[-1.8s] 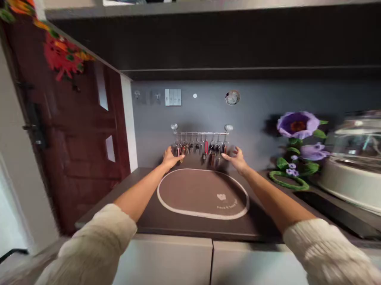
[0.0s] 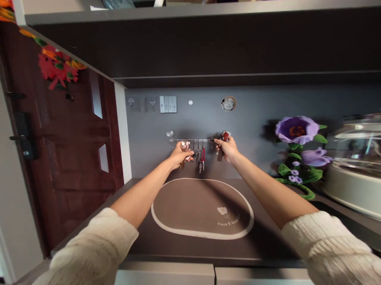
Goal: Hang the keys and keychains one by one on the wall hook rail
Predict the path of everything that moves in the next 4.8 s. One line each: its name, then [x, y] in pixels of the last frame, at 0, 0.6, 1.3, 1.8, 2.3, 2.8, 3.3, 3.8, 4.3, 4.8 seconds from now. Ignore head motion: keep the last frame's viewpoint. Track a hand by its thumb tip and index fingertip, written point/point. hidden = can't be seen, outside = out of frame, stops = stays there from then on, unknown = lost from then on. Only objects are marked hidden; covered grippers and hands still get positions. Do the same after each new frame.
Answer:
pink loop keychain: [185, 146] [177, 195] stops
brown strap keychain with key: [182, 162] [169, 200] stops
black-headed key on ring: [197, 154] [197, 154] [194, 145] hidden hidden hidden hidden hidden hidden hidden
bunch of dark keys with red and brown straps: [221, 143] [203, 200] stops
red keychain with keys: [202, 157] [202, 157] [203, 146] [198, 193] stops
left hand: [195, 153]/[187, 144] [185, 175]/[183, 165] [197, 143]/[196, 143] [198, 169]/[196, 175] [187, 173]/[177, 179] [163, 177]/[161, 201] [175, 170]/[173, 183] [180, 181]/[181, 182] [181, 185]/[181, 186] [181, 185]/[182, 186]
right hand: [214, 140]/[222, 136] [207, 170]/[209, 163] [198, 139]/[199, 143] [200, 165]/[200, 173] [197, 175]/[200, 190] [218, 178]/[218, 204] [203, 166]/[198, 186] [187, 183]/[187, 184] [188, 194]/[188, 193] [190, 194]/[187, 193]

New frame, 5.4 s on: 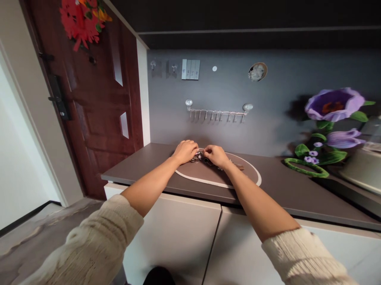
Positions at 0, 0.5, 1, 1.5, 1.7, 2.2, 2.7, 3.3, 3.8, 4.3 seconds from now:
pink loop keychain: [198, 156] [199, 152] [199, 150] [196, 153] [199, 153] [200, 154] [196, 133] [187, 125] [186, 128] [187, 129]
left hand: [198, 149]/[197, 151] [199, 148]/[199, 148] [200, 145]/[201, 144] [198, 141]/[199, 143] [198, 141]/[199, 143] [199, 143]/[200, 145] [182, 136]/[184, 139] [180, 137]/[181, 141] stops
right hand: [204, 153]/[203, 153] [205, 147]/[204, 147] [205, 144]/[202, 142] [205, 142]/[202, 142] [204, 142]/[203, 143] [204, 142]/[204, 145] [202, 122]/[203, 127] [193, 116]/[191, 118] [194, 119]/[192, 120] [197, 122]/[196, 123]

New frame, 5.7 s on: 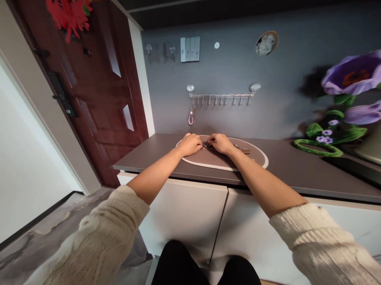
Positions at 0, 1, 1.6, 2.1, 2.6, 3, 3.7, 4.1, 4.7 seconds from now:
ring of silver keys: [205, 145] [200, 141] [201, 140] [204, 140] [205, 118] [200, 111] [199, 113] stops
left hand: [202, 146]/[202, 148] [199, 134]/[198, 137] [199, 134]/[199, 136] [197, 133]/[198, 135] [192, 134]/[193, 137] [191, 133]/[192, 137] [191, 133]/[192, 137] [191, 133]/[192, 137] [197, 139]/[197, 141]
right hand: [209, 141]/[207, 142] [205, 140]/[203, 140] [203, 135]/[203, 137] [206, 133]/[207, 135] [206, 112]/[207, 114] [204, 105]/[202, 105] unknown

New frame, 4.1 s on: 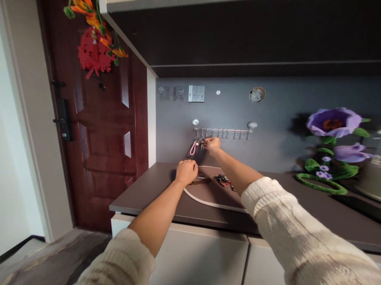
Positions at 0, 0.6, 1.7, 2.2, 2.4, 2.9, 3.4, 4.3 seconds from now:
brown strap keychain with key: [202, 180] [202, 180] [210, 177] [206, 174] [205, 172] [204, 174] [204, 174] [208, 157]
left hand: [196, 165]/[196, 169] [202, 172]/[202, 173] [206, 176]/[204, 180] [203, 169]/[204, 173] [203, 166]/[205, 170] [205, 165]/[207, 168] [202, 165]/[202, 171] [199, 168]/[199, 172]
right hand: [205, 141]/[203, 141] [209, 157]/[208, 159] [213, 172]/[211, 173] [211, 173]/[209, 171] [211, 169]/[209, 169] [211, 164]/[211, 165] [214, 162]/[215, 163] [216, 144]/[216, 145]

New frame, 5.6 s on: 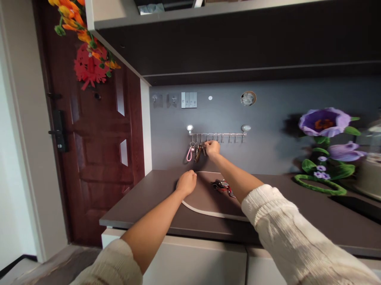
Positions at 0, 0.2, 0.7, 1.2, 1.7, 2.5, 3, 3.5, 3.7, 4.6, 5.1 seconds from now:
black-headed key on ring: [215, 184] [215, 184] [215, 184] [215, 184] [215, 184] [218, 185] [217, 183] [216, 179] [217, 178] [218, 174] [213, 152]
left hand: [195, 174]/[195, 178] [195, 174]/[195, 178] [196, 174]/[196, 177] [205, 174]/[206, 174] [212, 179]/[215, 181] [214, 182]/[214, 185] [213, 177]/[213, 180] [214, 172]/[213, 174] [214, 171]/[213, 172] [215, 169]/[215, 172] [203, 163]/[205, 167]
right hand: [206, 144]/[203, 144] [206, 144]/[204, 145] [211, 148]/[208, 149] [220, 169]/[218, 168] [225, 178]/[220, 177] [224, 178]/[220, 177] [224, 178]/[220, 176] [219, 176]/[217, 173] [219, 176]/[216, 175] [220, 169]/[220, 171] [215, 149]/[216, 150]

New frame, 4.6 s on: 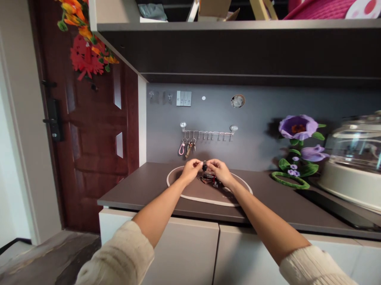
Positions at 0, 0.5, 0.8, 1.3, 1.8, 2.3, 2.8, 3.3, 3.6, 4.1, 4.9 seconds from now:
black-headed key on ring: [204, 167] [202, 147] [200, 142] [198, 142] [199, 144] stops
left hand: [203, 163]/[202, 165] [193, 157]/[194, 161] [192, 160]/[193, 164] [193, 161]/[194, 164] [193, 161]/[194, 165] [195, 163]/[195, 166] [196, 164]/[196, 167] [197, 166]/[197, 167] [197, 167]/[197, 168] [198, 168]/[198, 169] [199, 167]/[201, 167]
right hand: [207, 163]/[207, 164] [204, 145]/[205, 146] [202, 140]/[202, 140] [201, 139]/[200, 139] [202, 142]/[201, 142] [202, 143]/[201, 143] [203, 151]/[202, 152] [208, 168]/[208, 170] [206, 174]/[206, 175] [207, 174]/[206, 176] [205, 164]/[205, 166]

